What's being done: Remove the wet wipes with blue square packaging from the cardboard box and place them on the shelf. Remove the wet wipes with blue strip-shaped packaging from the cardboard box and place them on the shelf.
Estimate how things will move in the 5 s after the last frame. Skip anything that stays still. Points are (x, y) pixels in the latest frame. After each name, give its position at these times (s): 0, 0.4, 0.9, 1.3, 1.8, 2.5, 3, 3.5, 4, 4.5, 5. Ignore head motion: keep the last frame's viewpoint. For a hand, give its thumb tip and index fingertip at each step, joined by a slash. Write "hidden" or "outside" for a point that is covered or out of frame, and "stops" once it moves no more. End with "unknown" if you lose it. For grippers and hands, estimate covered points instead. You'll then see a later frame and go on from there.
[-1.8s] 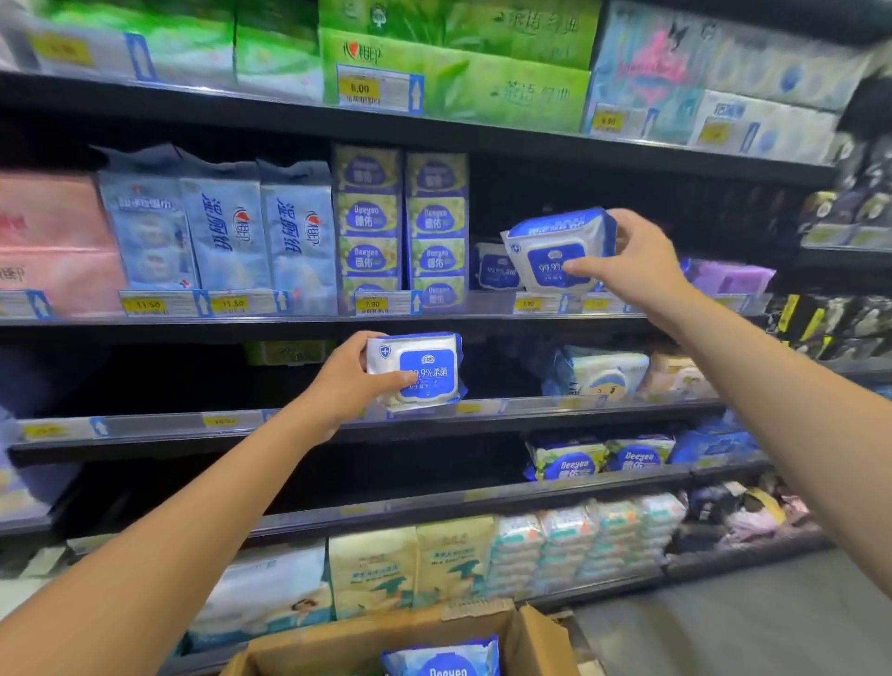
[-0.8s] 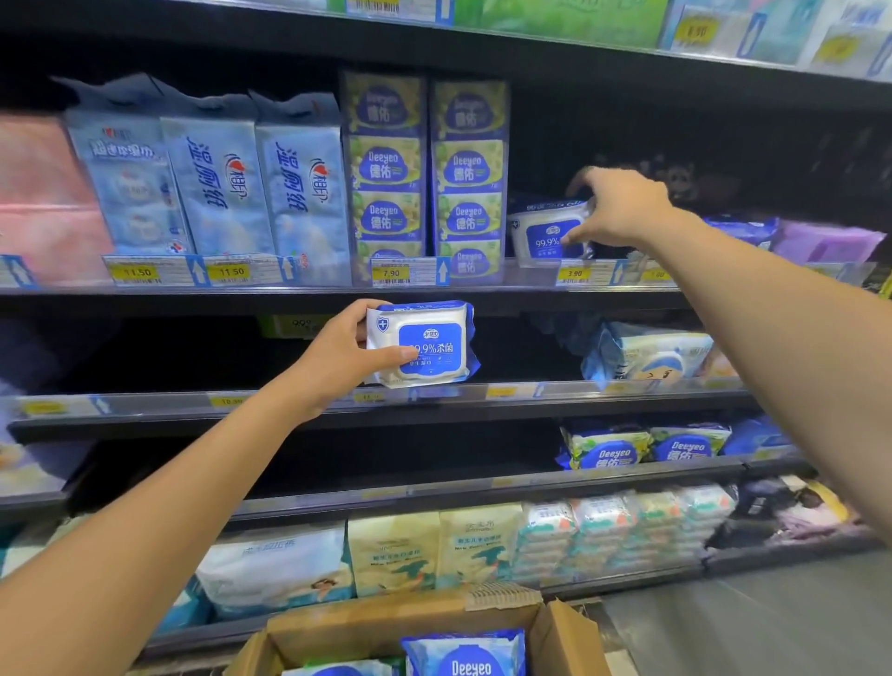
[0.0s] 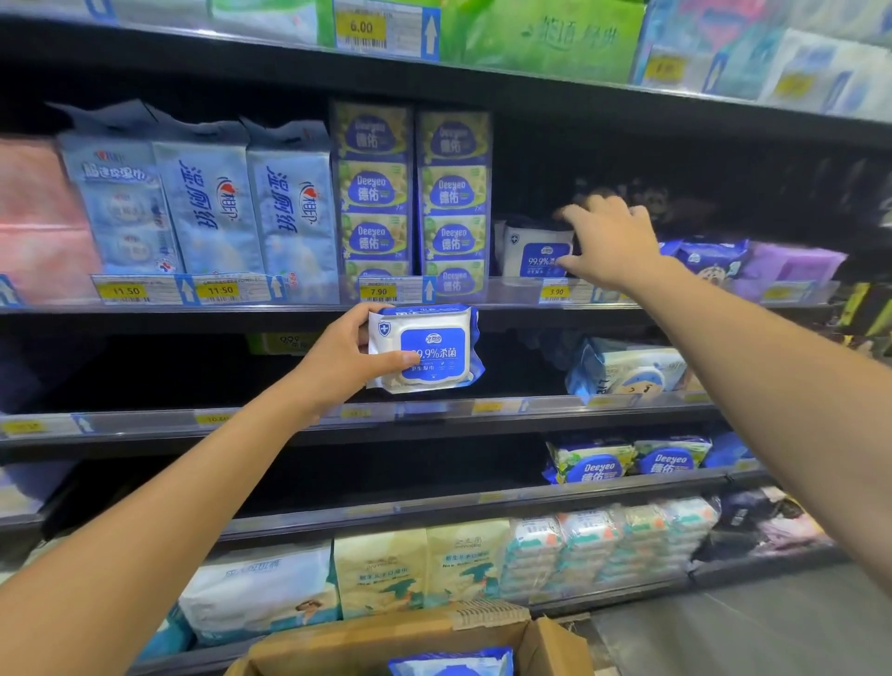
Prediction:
white and blue square wipes pack: (425, 348) (490, 287) (569, 217) (557, 227) (549, 262) (540, 265) stops
blue Deeyeo wipes pack: (453, 665) (453, 665) (453, 665) (453, 665) (453, 665) (453, 665) (453, 665) (453, 665) (453, 665) (453, 665) outside
left hand: (418, 356)/(401, 315) (486, 292)/(452, 254) (572, 223)/(527, 154) (554, 235)/(529, 194) (530, 253)/(518, 227) (510, 362)/(506, 302) (411, 608)/(410, 534) outside outside outside outside
right hand: (558, 260)/(565, 214) (558, 269)/(553, 241) (598, 234)/(629, 170) (576, 244)/(599, 200) (575, 264)/(581, 235) (543, 353)/(554, 309) (469, 591)/(478, 529) outside outside outside outside

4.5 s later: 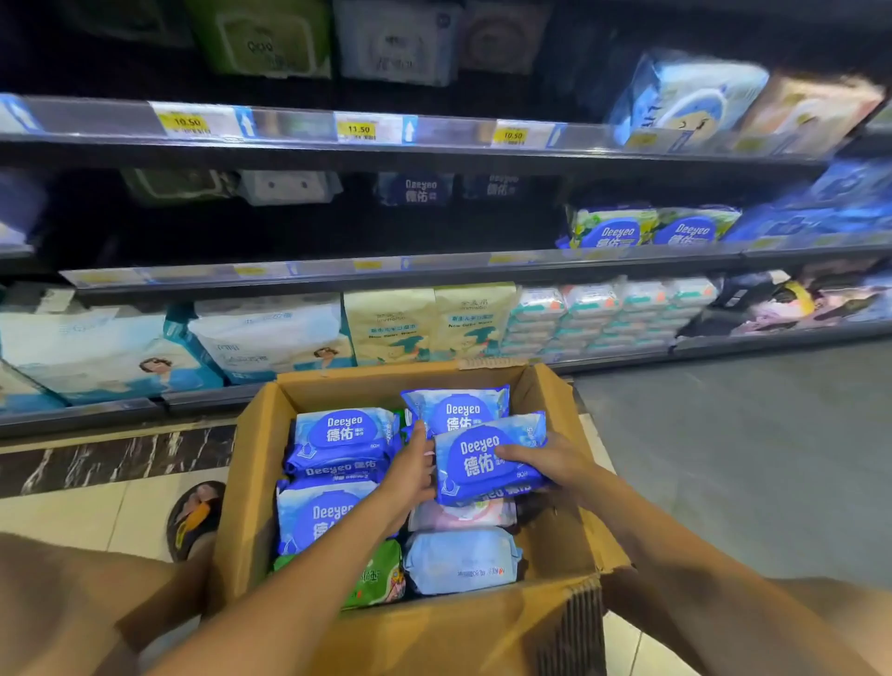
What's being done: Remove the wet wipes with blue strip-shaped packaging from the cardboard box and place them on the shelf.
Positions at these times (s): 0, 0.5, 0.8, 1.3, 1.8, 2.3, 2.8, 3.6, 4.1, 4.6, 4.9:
blue Deeyeo wipes pack: (489, 457) (557, 425) (561, 422) (567, 422) (574, 434) (574, 395) (541, 237) (499, 220) (500, 225) (500, 218) (500, 209)
blue Deeyeo wipes pack: (457, 410) (459, 412) (457, 414) (465, 416) (444, 415) (402, 348) (377, 260) stops
left hand: (425, 427)/(453, 449) (457, 412)/(424, 414) (457, 405)/(435, 416) (472, 406)/(449, 407) (450, 413)/(430, 403) (403, 342)/(377, 333) (374, 252)/(351, 245) (361, 254)/(342, 253) stops
right hand: (490, 453)/(499, 445) (564, 417)/(572, 412) (567, 419)/(572, 415) (579, 412)/(582, 417) (585, 430)/(590, 434) (585, 396)/(595, 401) (549, 236)/(566, 243) (508, 222)/(543, 213) (519, 248)/(540, 232) (473, 245)/(489, 238) (466, 232)/(485, 229)

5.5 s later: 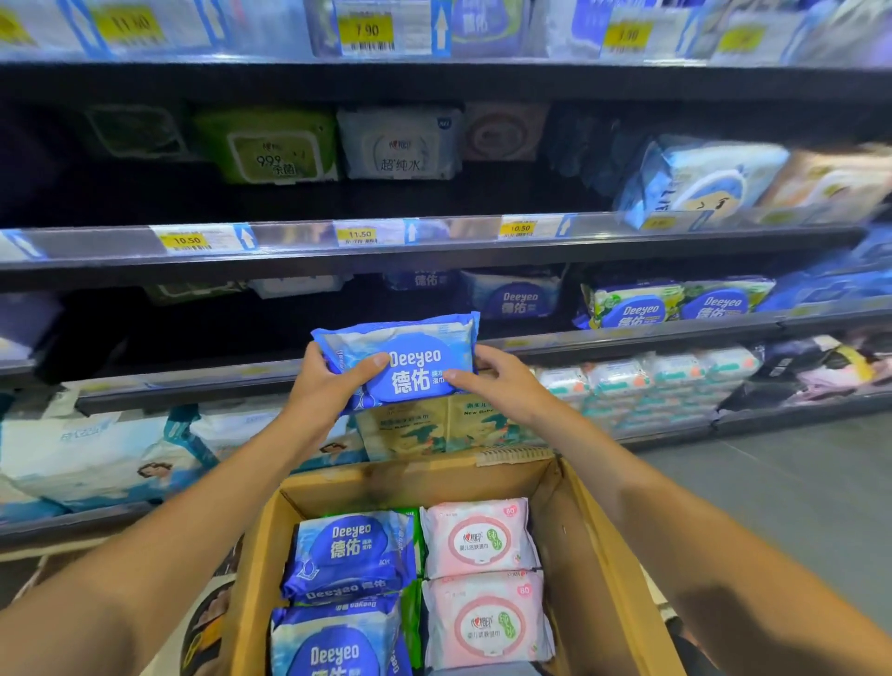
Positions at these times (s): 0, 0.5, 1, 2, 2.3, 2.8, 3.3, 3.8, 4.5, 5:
blue Deeyeo wipes pack: (400, 360) (402, 324) (409, 318) (415, 301) stops
blue Deeyeo wipes pack: (341, 644) (341, 644) (341, 644) (341, 644) (341, 644) (341, 644) (341, 644) (341, 644) (364, 635) (411, 605)
left hand: (384, 357)/(356, 345) (381, 332)/(363, 321) (384, 317)/(370, 329) (395, 315)/(384, 320) (398, 311)/(385, 319) (385, 400)/(386, 364) (339, 620)/(330, 540) outside/(333, 594) outside/(346, 600) outside/(391, 571)
right hand: (447, 371)/(446, 360) (431, 341)/(446, 326) (433, 324)/(448, 319) (415, 326)/(432, 315) (420, 323)/(436, 310) (442, 405)/(438, 376) (413, 592)/(410, 544) (407, 662)/(404, 603) (392, 644)/(414, 590) (395, 633)/(414, 600)

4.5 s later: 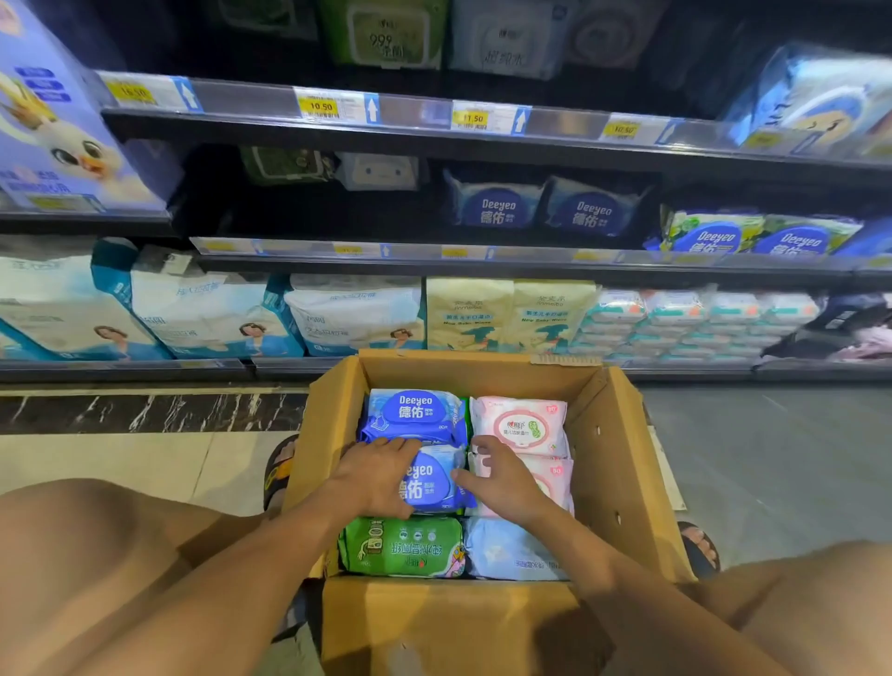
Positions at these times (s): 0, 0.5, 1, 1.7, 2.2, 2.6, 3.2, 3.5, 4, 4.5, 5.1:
blue Deeyeo wipes pack: (422, 478) (467, 457) (526, 473) (546, 487) (548, 487) (548, 488) (545, 486) (557, 453) (615, 331) (626, 234) (602, 208)
blue Deeyeo wipes pack: (415, 415) (415, 415) (420, 418) (423, 424) (434, 422) (437, 421) (436, 406) (446, 370) (459, 288) (452, 270) (440, 260)
left hand: (410, 510)/(414, 446) (456, 500)/(459, 424) (443, 422)/(418, 386) (413, 408)/(390, 429) (431, 410)/(416, 427) (445, 416)/(434, 425) (445, 402)/(431, 397) (452, 369)/(436, 359) (461, 285)/(446, 274) (453, 260)/(438, 256) (447, 252)/(430, 243)
right hand: (455, 476)/(472, 446) (466, 459)/(477, 446) (533, 471)/(542, 464) (550, 482)/(565, 484) (553, 480)/(564, 481) (553, 482)/(567, 483) (551, 485)/(570, 486) (563, 453)/(578, 455) (622, 337)/(636, 343) (628, 272)/(673, 229) (616, 234)/(649, 191)

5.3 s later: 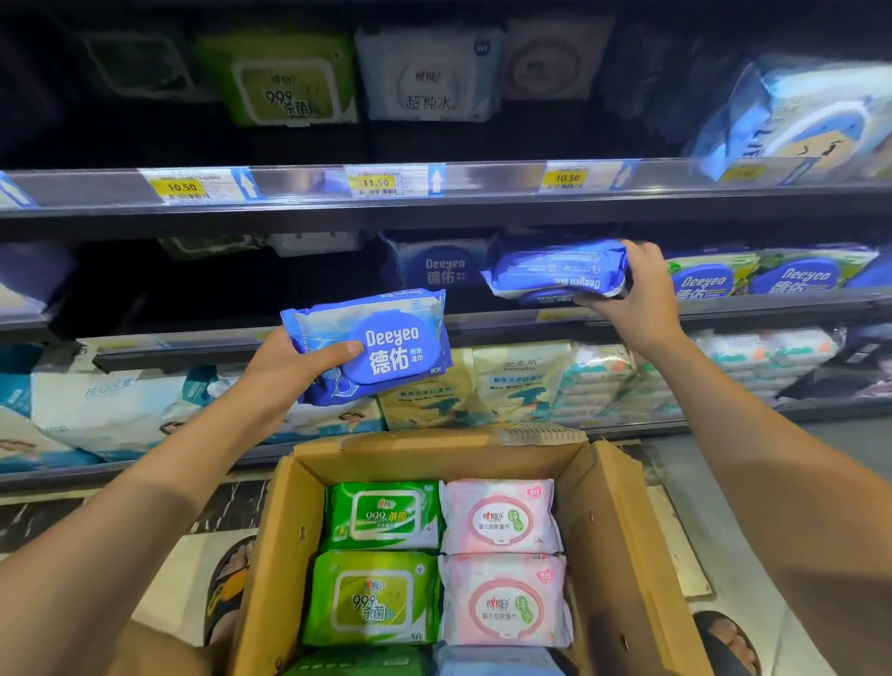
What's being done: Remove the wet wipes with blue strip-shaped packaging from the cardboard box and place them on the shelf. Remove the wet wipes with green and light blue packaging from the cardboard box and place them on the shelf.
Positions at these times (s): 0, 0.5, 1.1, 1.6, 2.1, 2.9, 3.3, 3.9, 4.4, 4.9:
blue Deeyeo wipes pack: (557, 272) (560, 283) (561, 283) (561, 283) (561, 283) (570, 278) stops
blue Deeyeo wipes pack: (369, 344) (372, 347) (413, 332) (425, 280) (442, 286) (457, 285) stops
left hand: (366, 349)/(350, 331) (366, 348)/(351, 336) (394, 360)/(363, 304) (400, 317)/(362, 251) (415, 302)/(386, 294) (442, 299)/(399, 324) (444, 304)/(403, 326) (406, 411)/(388, 343) (352, 616)/(352, 524) outside/(373, 651)
right hand: (577, 299)/(602, 254) (581, 297)/(615, 275) (480, 339)/(469, 328) (481, 321)/(458, 281) (490, 327)/(485, 279) (551, 307)/(575, 292) (548, 327)/(572, 295) (519, 410)/(537, 352) (447, 596)/(454, 515) outside/(471, 611)

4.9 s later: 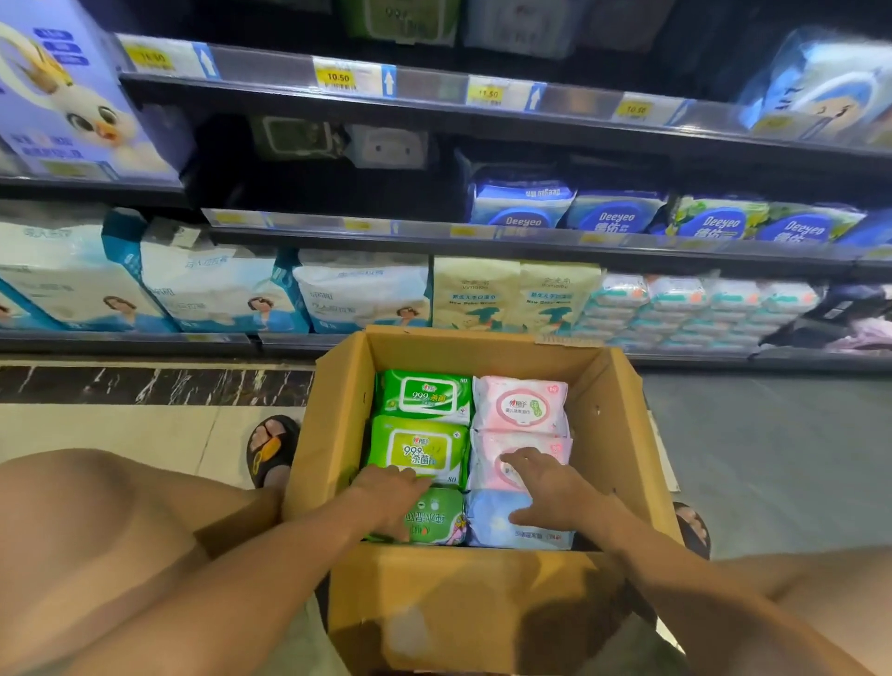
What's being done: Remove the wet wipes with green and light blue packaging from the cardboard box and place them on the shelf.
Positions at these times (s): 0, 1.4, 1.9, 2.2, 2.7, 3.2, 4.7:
dark green wipes pack: (425, 516) (423, 515) (421, 515) (416, 498) (426, 458) (468, 409) (384, 329)
left hand: (406, 538)/(425, 477) (433, 537)/(434, 477) (431, 498)/(438, 479) (429, 469)/(431, 456) (433, 404)/(431, 411) (399, 349)/(445, 388) (383, 324)/(368, 304)
right hand: (510, 516)/(505, 453) (512, 499)/(515, 455) (496, 501)/(496, 458) (477, 508)/(483, 450) (470, 468)/(471, 403) (517, 393)/(506, 393) (501, 523)/(501, 487)

